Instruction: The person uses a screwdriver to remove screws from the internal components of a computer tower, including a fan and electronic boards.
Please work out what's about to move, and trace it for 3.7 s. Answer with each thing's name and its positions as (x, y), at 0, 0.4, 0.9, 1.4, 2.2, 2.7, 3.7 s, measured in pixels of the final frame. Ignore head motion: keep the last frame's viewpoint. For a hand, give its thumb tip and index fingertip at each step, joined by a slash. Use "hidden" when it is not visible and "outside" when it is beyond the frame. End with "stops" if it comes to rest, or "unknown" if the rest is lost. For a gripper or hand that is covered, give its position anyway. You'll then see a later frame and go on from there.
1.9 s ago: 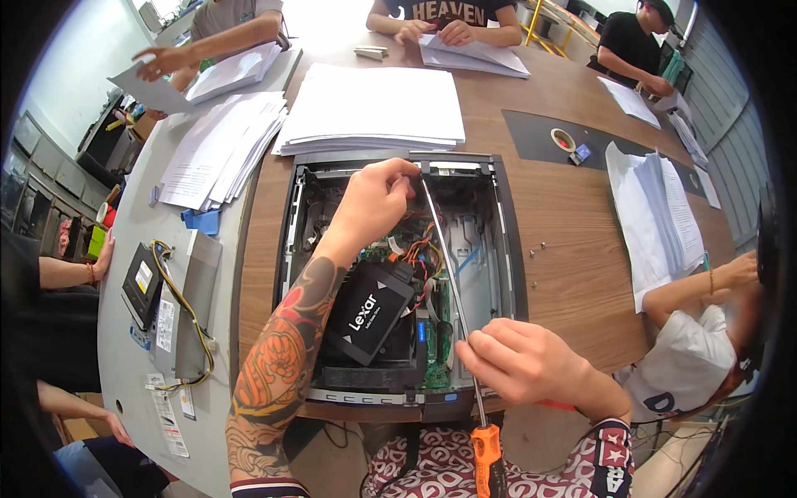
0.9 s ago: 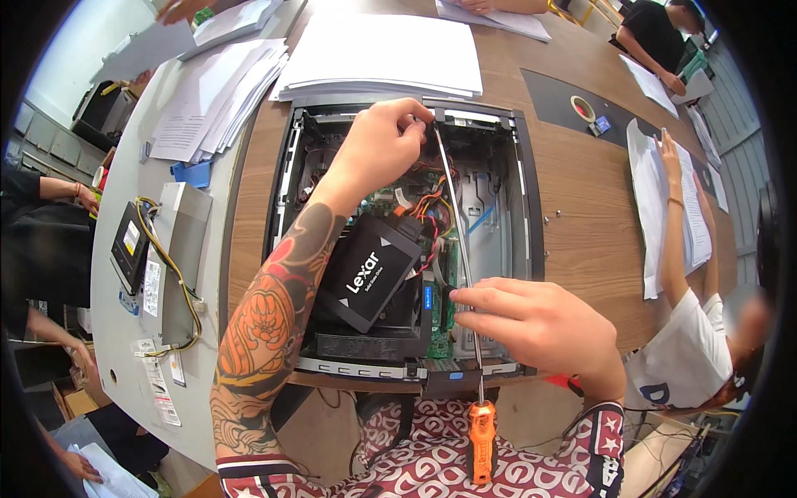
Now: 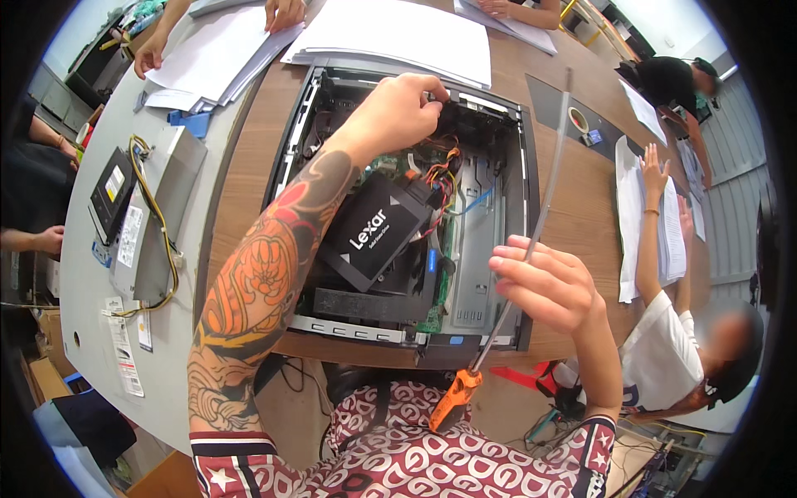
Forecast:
long screwdriver with orange handle: (530, 253) (569, 282) (675, 250) (698, 203) (647, 97) (546, 72) (619, 99)
left hand: (437, 109)/(441, 98) (433, 112)/(439, 98) (432, 115)/(439, 102) (418, 113)/(433, 100) (393, 130)/(409, 125) (384, 103)/(407, 105) (417, 111)/(430, 102)
right hand: (505, 285)/(512, 285) (538, 292)/(556, 283) (715, 282)/(715, 255) (733, 192)/(721, 159) (627, 76)/(610, 69) (517, 64)/(513, 67) (647, 80)/(621, 66)

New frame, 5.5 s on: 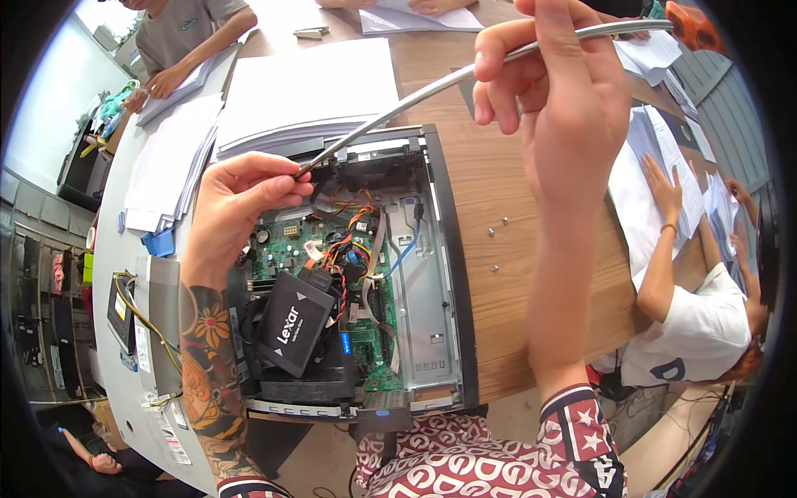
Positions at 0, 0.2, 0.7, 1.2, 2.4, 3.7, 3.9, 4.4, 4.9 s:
long screwdriver with orange handle: (517, 54) (519, 53) (507, 59) (512, 57) (522, 67) (668, 171) (675, 166) (674, 199) (208, 321)
small silver screw: (296, 176) (297, 172) (305, 177) hidden (321, 187) (507, 225) (509, 224) stops
left hand: (286, 179)/(296, 165) (287, 174)/(298, 162) (297, 176)/(303, 174) (307, 185)/(296, 182) (314, 190)/(319, 155) (482, 222)/(492, 217) (494, 207)/(501, 202) (369, 164)/(373, 152) (230, 353)/(227, 353)
right hand: outside/(523, 5) (583, 0)/(534, 9) (571, 9)/outside outside (581, 22)/outside (721, 96)/(688, 61) (728, 107)/(693, 73) (734, 140)/(724, 122) (56, 230)/(111, 195)

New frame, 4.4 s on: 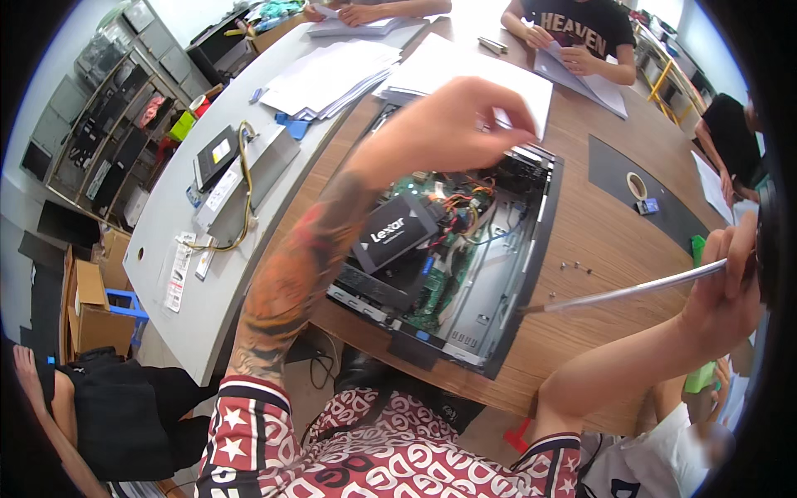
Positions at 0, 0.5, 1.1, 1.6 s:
long screwdriver with orange handle: (710, 269) (451, 128) (335, 156) (328, 166)
left hand: (527, 149)/(530, 145) (321, 226)/(319, 224) (321, 262)/(322, 247) (336, 272)/(322, 266)
right hand: (762, 239)/(756, 221) (468, 13)/(443, 32) (332, 75)/(338, 98) (326, 82)/(337, 108)

